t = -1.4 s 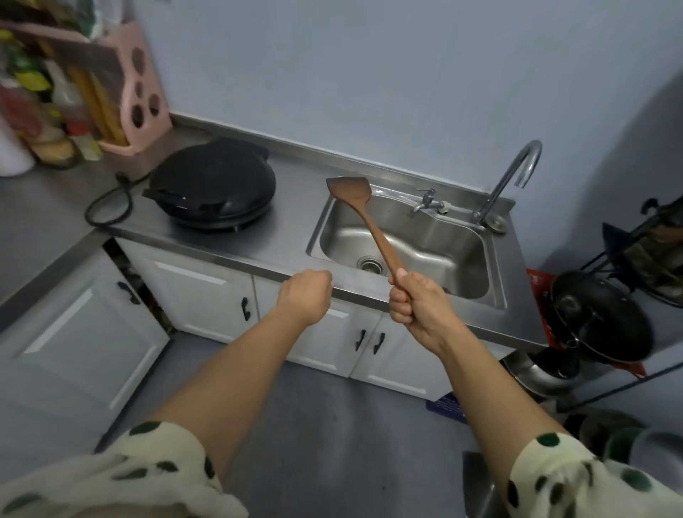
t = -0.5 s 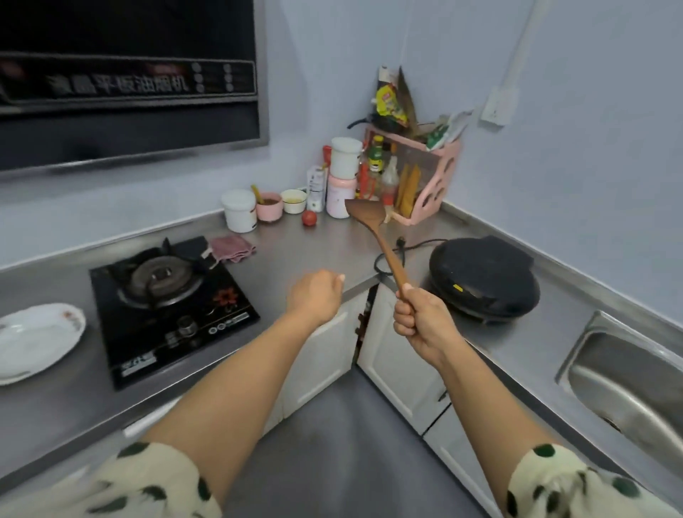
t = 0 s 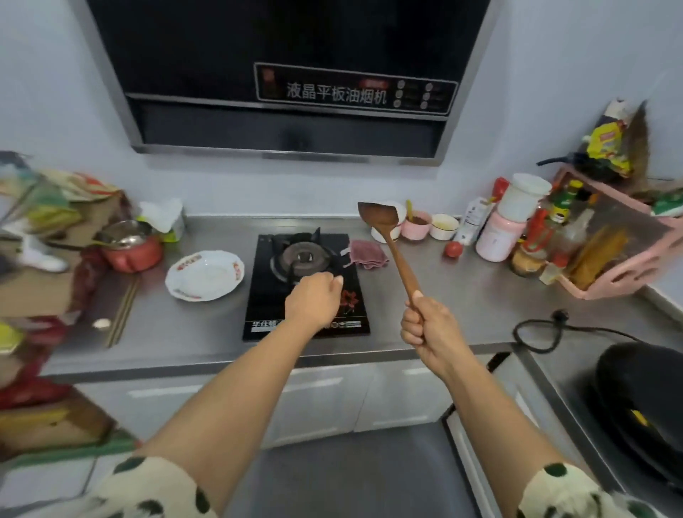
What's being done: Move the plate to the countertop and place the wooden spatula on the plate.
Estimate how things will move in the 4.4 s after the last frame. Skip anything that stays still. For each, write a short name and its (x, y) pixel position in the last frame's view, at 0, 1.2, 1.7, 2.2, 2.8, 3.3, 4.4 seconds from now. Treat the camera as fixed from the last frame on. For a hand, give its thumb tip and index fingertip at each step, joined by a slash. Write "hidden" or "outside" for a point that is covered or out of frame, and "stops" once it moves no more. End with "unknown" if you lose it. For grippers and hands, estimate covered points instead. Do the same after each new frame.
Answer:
wooden spatula: (398, 257) (262, 250) (266, 252) (295, 219) (435, 227) (511, 258) (510, 283)
white plate with floral rim: (205, 276) (193, 267) (195, 267) (223, 235) (374, 241) (481, 268) (485, 286)
left hand: (338, 273)/(333, 297) (197, 293)/(197, 295) (197, 291)/(188, 289) (219, 261)/(218, 255) (355, 261)/(357, 252) (455, 282)/(459, 277) (459, 298)/(462, 293)
right hand: (413, 294)/(409, 304) (253, 263)/(249, 270) (258, 262)/(255, 269) (286, 236)/(280, 243) (430, 249)/(424, 257) (530, 275)/(524, 281) (531, 292)/(524, 299)

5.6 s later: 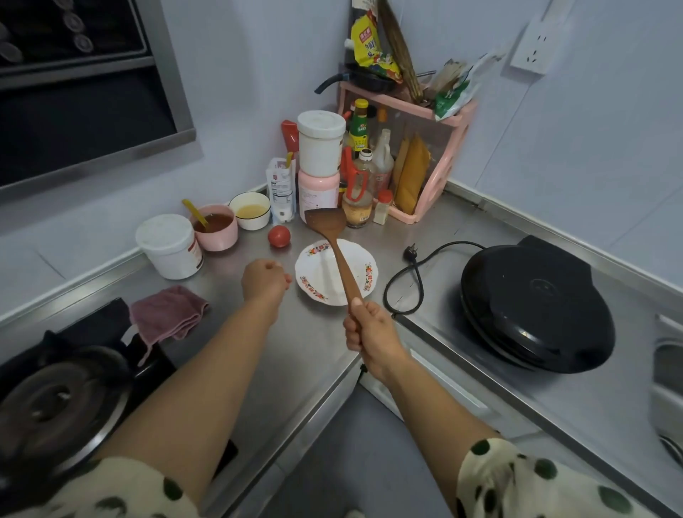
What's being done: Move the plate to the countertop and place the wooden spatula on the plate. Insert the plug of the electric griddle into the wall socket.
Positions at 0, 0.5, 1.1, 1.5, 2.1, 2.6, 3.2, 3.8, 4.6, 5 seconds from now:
wooden spatula: (341, 263) (330, 297) (316, 307) (311, 300) (311, 300) (311, 300) (311, 300) (311, 300) hidden hidden
black power plug with cord: (410, 253) (410, 253) (410, 253) (410, 253) (410, 253) (410, 253) (409, 256) (520, 126) outside outside
left hand: (272, 263)/(279, 263) (248, 277)/(258, 279) (233, 282)/(245, 284) (239, 272)/(250, 274) (356, 247)/(368, 249) (387, 229)/(396, 230) (371, 231)/(376, 233) (441, 174)/(451, 175) (559, 100)/(548, 93) (566, 86)/(558, 85)
right hand: (353, 301)/(353, 312) (314, 340)/(306, 348) (293, 350)/(280, 352) (292, 352)/(277, 354) (413, 305)/(398, 303) (440, 263)/(431, 262) (421, 271)/(417, 273) (502, 149)/(518, 146) outside outside

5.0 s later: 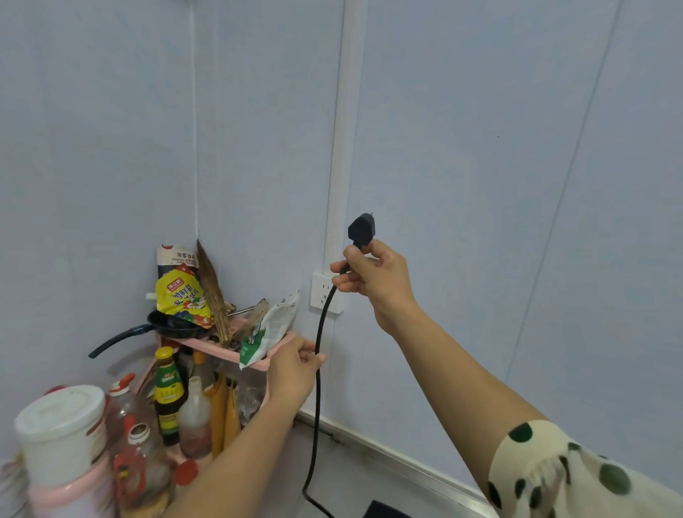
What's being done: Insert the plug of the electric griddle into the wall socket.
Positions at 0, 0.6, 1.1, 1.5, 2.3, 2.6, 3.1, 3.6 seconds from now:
black power plug with cord: (362, 229) (338, 253) (325, 297) stops
left hand: (322, 353)/(317, 351) (291, 367)/(297, 360) (289, 402)/(289, 401) (289, 416)/(282, 388) (296, 418)/(294, 396) (291, 420)/(291, 401) stops
right hand: (348, 247)/(347, 253) (332, 258)/(323, 273) (319, 301)/(313, 314) (316, 307)/(311, 319) (316, 304)/(315, 315) (320, 305)/(316, 319) (317, 300)/(323, 323) (317, 301)/(323, 318)

